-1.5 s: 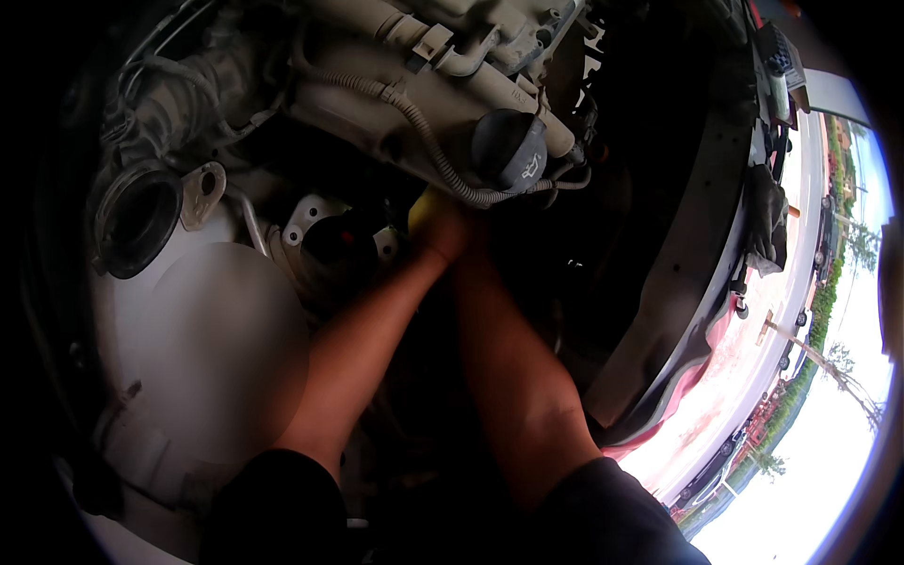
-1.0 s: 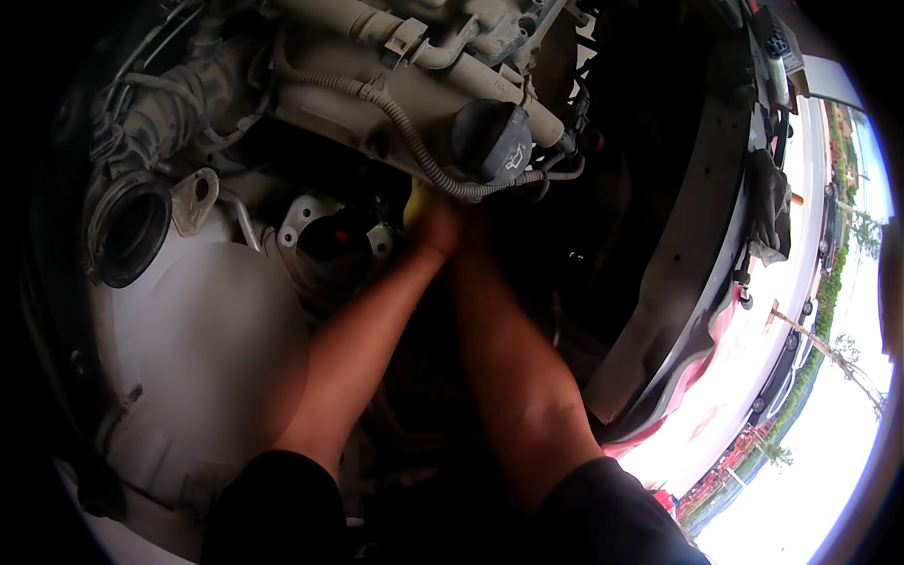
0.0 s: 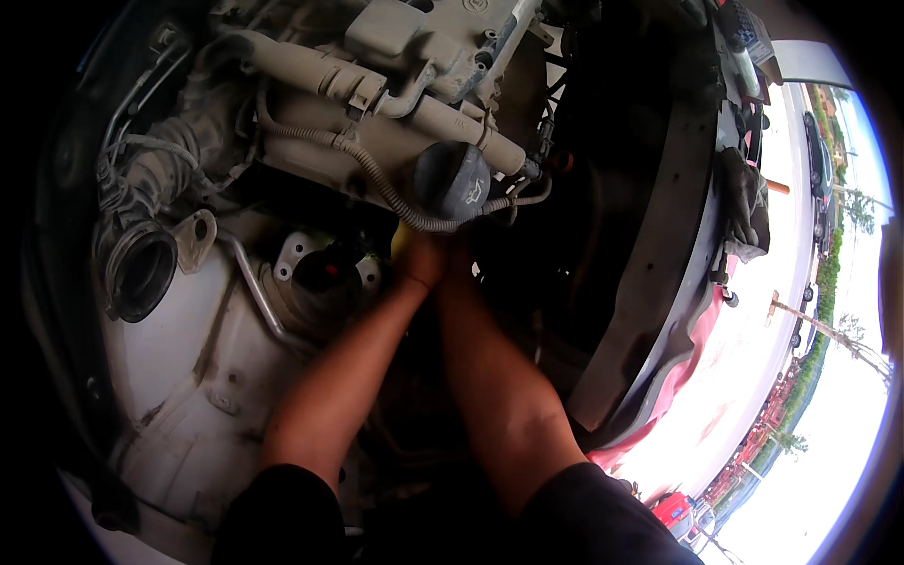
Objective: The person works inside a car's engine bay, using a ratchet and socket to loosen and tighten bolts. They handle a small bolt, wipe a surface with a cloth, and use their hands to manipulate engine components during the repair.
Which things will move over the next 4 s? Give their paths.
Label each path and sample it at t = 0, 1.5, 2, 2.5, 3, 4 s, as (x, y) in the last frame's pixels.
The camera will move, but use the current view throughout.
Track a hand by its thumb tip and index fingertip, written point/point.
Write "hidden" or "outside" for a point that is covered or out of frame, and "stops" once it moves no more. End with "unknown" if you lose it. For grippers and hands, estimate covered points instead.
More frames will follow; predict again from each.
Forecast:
left hand: (448, 226)/(436, 210) (444, 226)/(436, 205) (446, 216)/(437, 191) (428, 216)/(417, 204) (427, 234)/(411, 229) (423, 222)/(419, 211)

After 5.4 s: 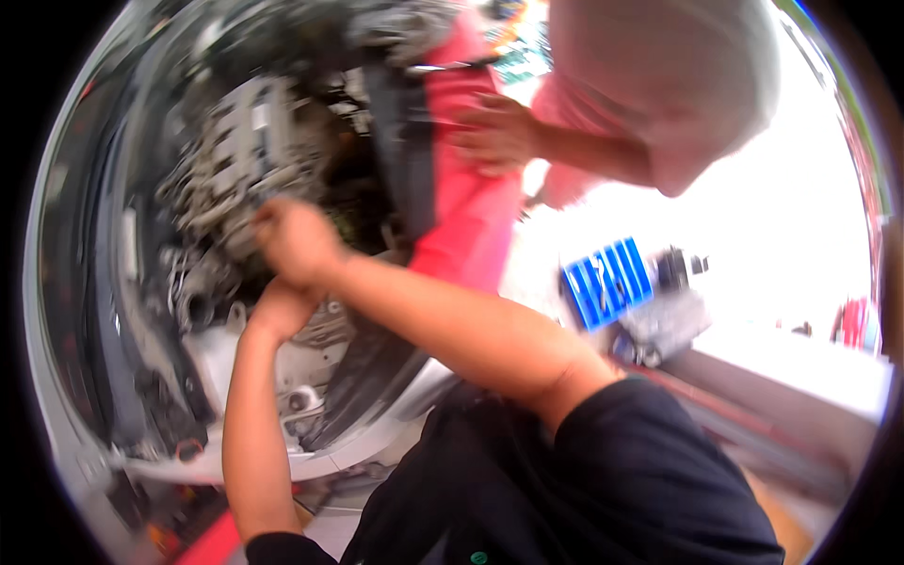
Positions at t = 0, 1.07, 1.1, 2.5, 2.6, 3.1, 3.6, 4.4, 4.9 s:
small metal bolt: hidden hidden hidden (613, 307) (618, 303) (346, 364) hidden hidden hidden
left hand: (314, 297)/(314, 279) (506, 352)/(495, 344) (504, 353)/(493, 345) (611, 311)/(614, 297) (617, 309)/(621, 296) (345, 370)/(361, 373) (345, 261)/(349, 270) (385, 247)/(382, 249) (366, 245)/(365, 243)
right hand: (281, 249)/(280, 242) (579, 324)/(581, 329) (578, 324)/(579, 329) (617, 302)/(608, 306) (620, 300)/(610, 306) (553, 341)/(544, 345) (403, 253)/(402, 245) (434, 255)/(432, 242) (426, 257)/(430, 243)

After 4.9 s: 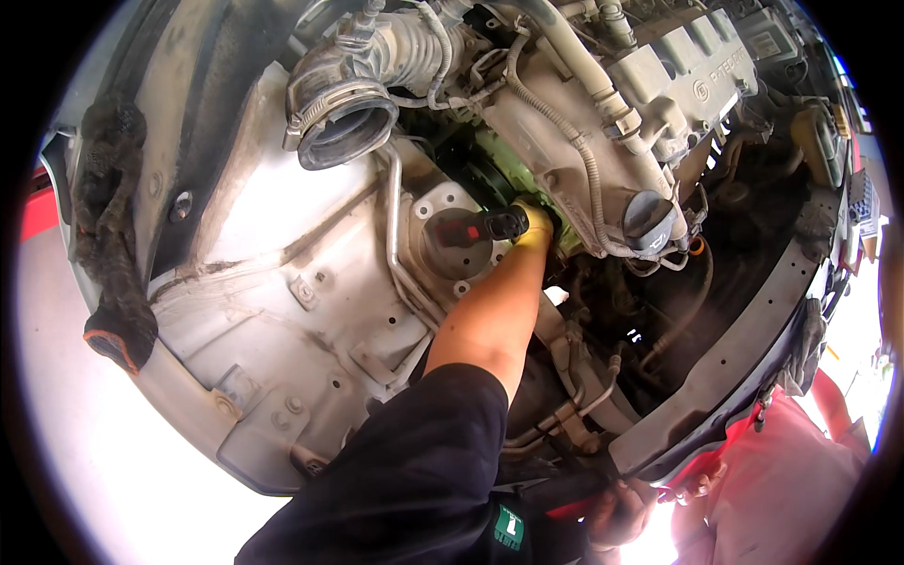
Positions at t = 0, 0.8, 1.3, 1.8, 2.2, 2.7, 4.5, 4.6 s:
left hand: (546, 213)/(545, 207) (554, 212)/(550, 205) (542, 203)/(538, 200) (548, 209)/(545, 200) (547, 201)/(528, 192) (547, 217)/(539, 202) (550, 214)/(542, 204) (559, 214)/(551, 205)

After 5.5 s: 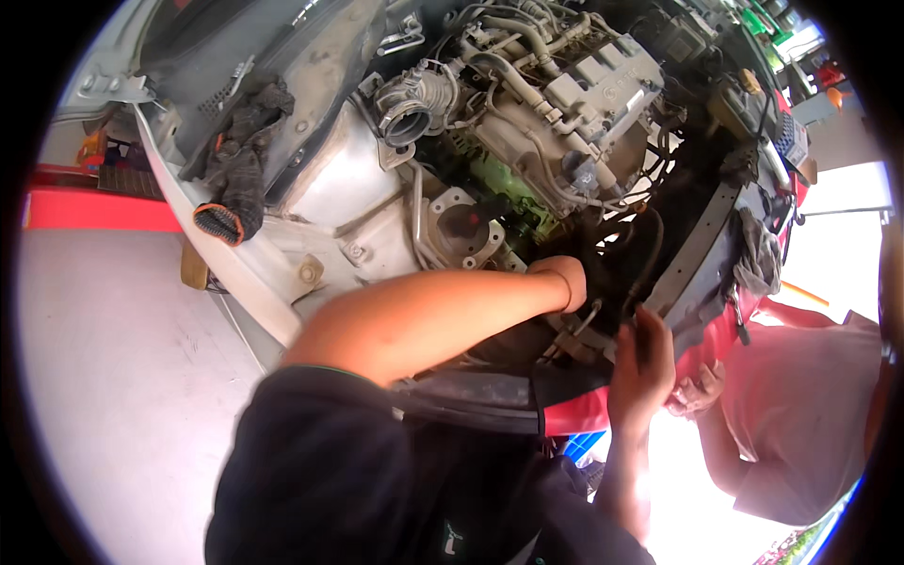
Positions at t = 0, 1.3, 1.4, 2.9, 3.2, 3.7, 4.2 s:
left hand: (569, 291)/(567, 285) (529, 216)/(529, 216) (532, 216)/(533, 216) (533, 219)/(527, 215) (528, 218)/(521, 212) (523, 211)/(519, 206) (512, 205)/(513, 200)
right hand: (628, 332)/(642, 311) (684, 332)/(682, 326) (685, 332)/(683, 326) (688, 337)/(686, 332) (688, 337)/(686, 333) (685, 332)/(684, 330) (672, 336)/(676, 320)

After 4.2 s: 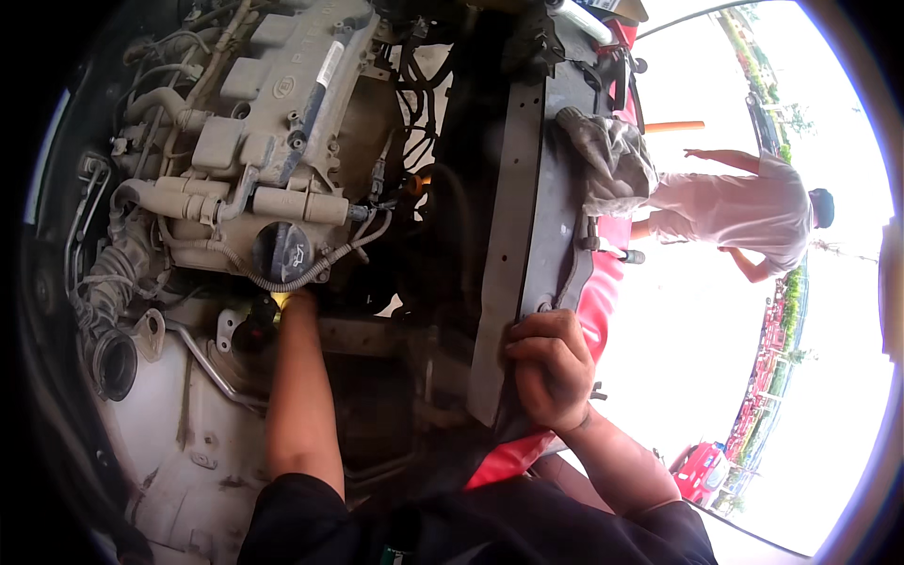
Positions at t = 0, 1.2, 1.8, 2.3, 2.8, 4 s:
grey-white cloth rag: (610, 162) (610, 162) (610, 162) (610, 162) (610, 162) (666, 163)
ratchet wrench with socket: (600, 244) (600, 244) (600, 244) (600, 244) (600, 244) (660, 260)
left hand: (296, 254)/(294, 248) (321, 256)/(319, 252) (329, 259)/(324, 252) (332, 278)/(326, 265) (321, 258)/(315, 249) (658, 158)/(653, 131)
right hand: (528, 356)/(519, 348) (531, 350)/(528, 342) (535, 353)/(536, 338) (549, 347)/(538, 341) (535, 352)/(525, 347) (667, 282)/(672, 278)

